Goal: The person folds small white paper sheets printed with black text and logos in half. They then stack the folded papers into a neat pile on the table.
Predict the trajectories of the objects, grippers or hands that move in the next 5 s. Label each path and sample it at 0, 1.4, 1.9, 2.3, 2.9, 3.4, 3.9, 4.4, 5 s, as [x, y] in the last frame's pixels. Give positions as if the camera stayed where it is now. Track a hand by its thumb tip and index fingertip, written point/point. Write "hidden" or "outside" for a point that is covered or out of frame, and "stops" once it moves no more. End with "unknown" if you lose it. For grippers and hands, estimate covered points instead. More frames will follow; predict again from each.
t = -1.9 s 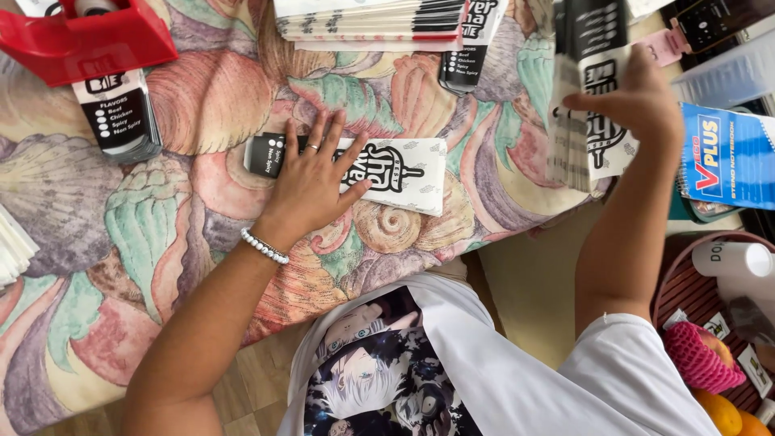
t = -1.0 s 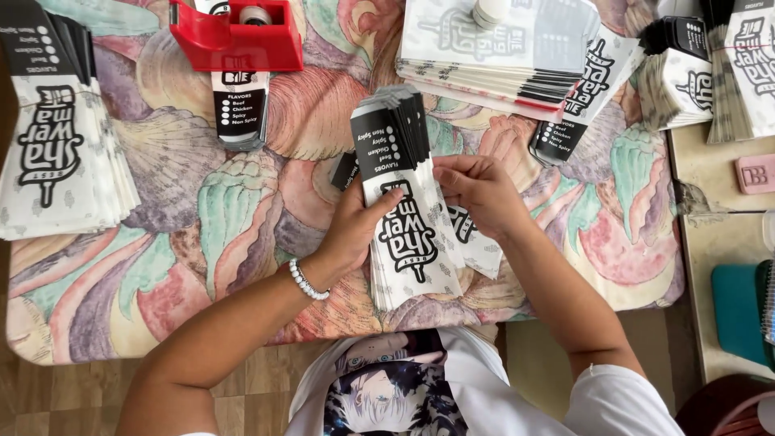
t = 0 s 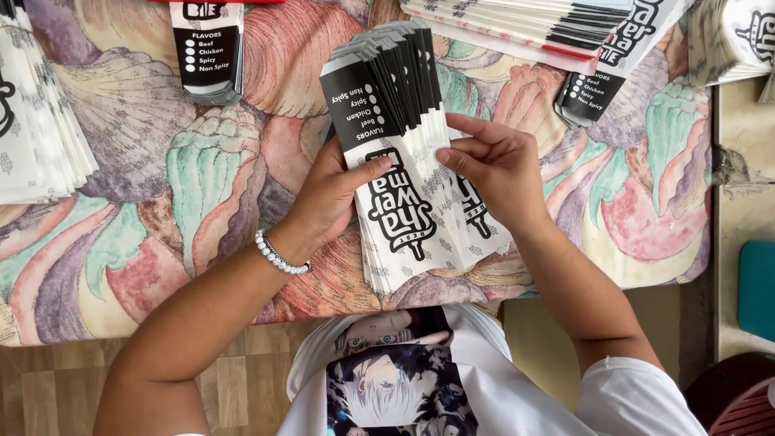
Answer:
stack of black-and-white printed paper wrappers: [397, 157] [391, 161] [392, 160] [385, 160] stops
left hand: [398, 162]/[389, 133] [390, 162]/[380, 139] [390, 162]/[379, 140] [387, 164]/[374, 137] stops
right hand: [440, 160]/[451, 117] [450, 160]/[469, 106] [452, 150]/[477, 94] [457, 149]/[482, 90] [446, 155]/[473, 95] [464, 143]/[494, 92] [473, 132]/[503, 85] [442, 164]/[462, 118] [447, 159]/[470, 100]

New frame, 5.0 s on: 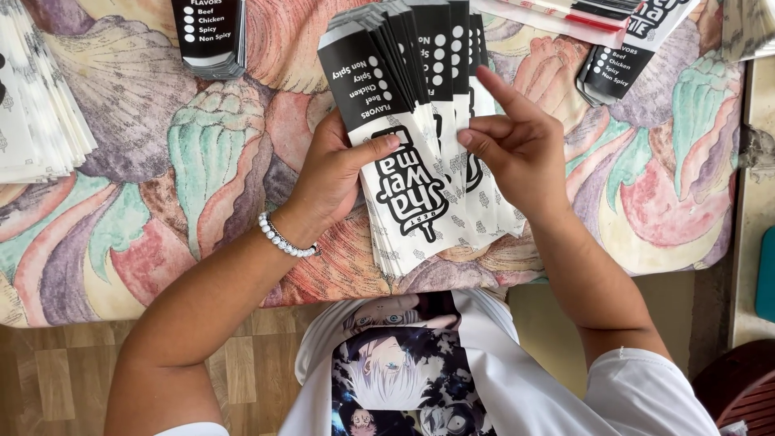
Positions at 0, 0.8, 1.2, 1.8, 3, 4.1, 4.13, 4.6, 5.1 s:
right hand: [462, 137]/[489, 71] [463, 137]/[484, 78] [481, 108]/[529, 50] [469, 128]/[498, 64] [485, 127]/[514, 71] [465, 142]/[498, 67] [462, 143]/[490, 72] [481, 127]/[513, 72] [460, 141]/[491, 74]

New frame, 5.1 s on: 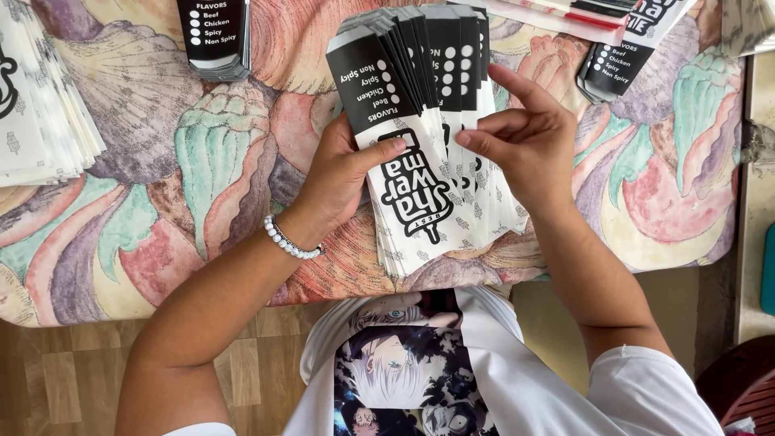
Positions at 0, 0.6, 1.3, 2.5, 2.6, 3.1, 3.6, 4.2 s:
right hand: [461, 138]/[491, 71] [469, 118]/[506, 56] [455, 135]/[479, 86] [488, 118]/[510, 65] [488, 116]/[508, 64] [458, 136]/[485, 71] [459, 132]/[512, 55] [455, 132]/[485, 75]

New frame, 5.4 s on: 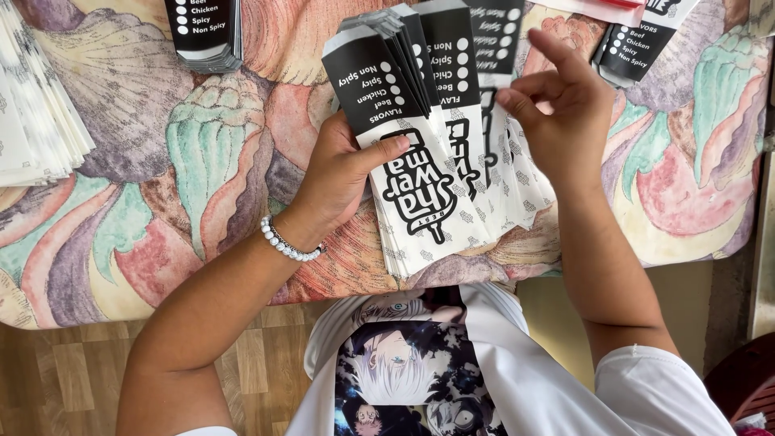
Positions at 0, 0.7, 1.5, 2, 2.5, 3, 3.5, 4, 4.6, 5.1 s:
right hand: [500, 92]/[537, 32] [462, 133]/[499, 60] [461, 135]/[495, 65] [482, 119]/[506, 67] [473, 124]/[518, 57] [472, 122]/[503, 63] [460, 134]/[493, 70] [459, 132]/[495, 67] [467, 126]/[504, 63] [458, 134]/[501, 59]

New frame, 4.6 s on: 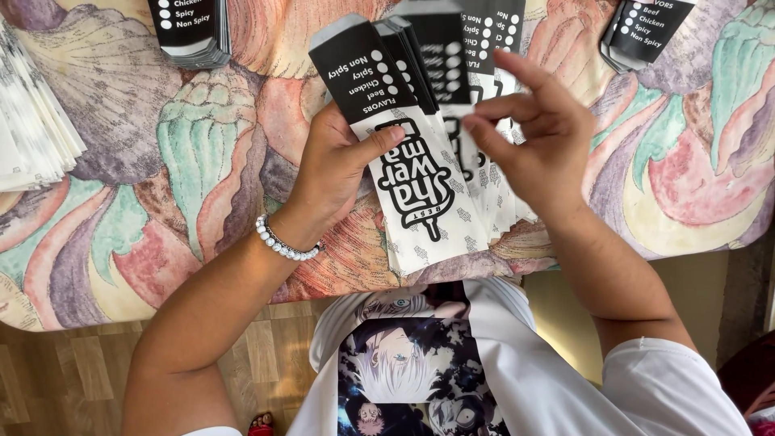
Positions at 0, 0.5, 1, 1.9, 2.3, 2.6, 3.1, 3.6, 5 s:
left hand: [404, 131]/[394, 103] [408, 133]/[399, 106] [406, 132]/[397, 108] [408, 136]/[400, 120] [407, 133]/[398, 114] [408, 134]/[399, 119] [409, 134]/[400, 116] [409, 133]/[400, 117] [403, 130]/[395, 111]
right hand: [466, 118]/[505, 51] [457, 128]/[501, 46] [498, 91]/[546, 20] [452, 135]/[477, 67] [476, 112]/[506, 51] [472, 110]/[529, 34] [454, 129]/[479, 68] [467, 123]/[488, 63] [469, 97]/[536, 26]

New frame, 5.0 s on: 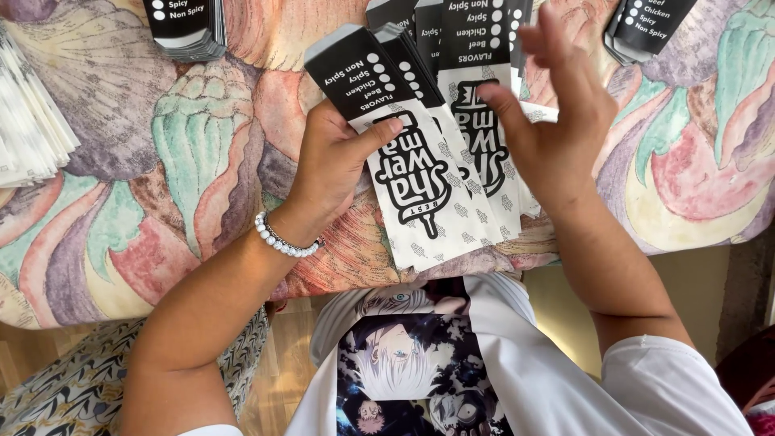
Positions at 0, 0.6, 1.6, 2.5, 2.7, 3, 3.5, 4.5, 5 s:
right hand: [472, 88]/[542, 15] [472, 107]/[503, 42] [467, 115]/[497, 58] [505, 59]/[535, 14] [465, 107]/[489, 53] [464, 115]/[490, 72] [480, 91]/[530, 29] [498, 68]/[559, 0] [505, 71]/[541, 19]

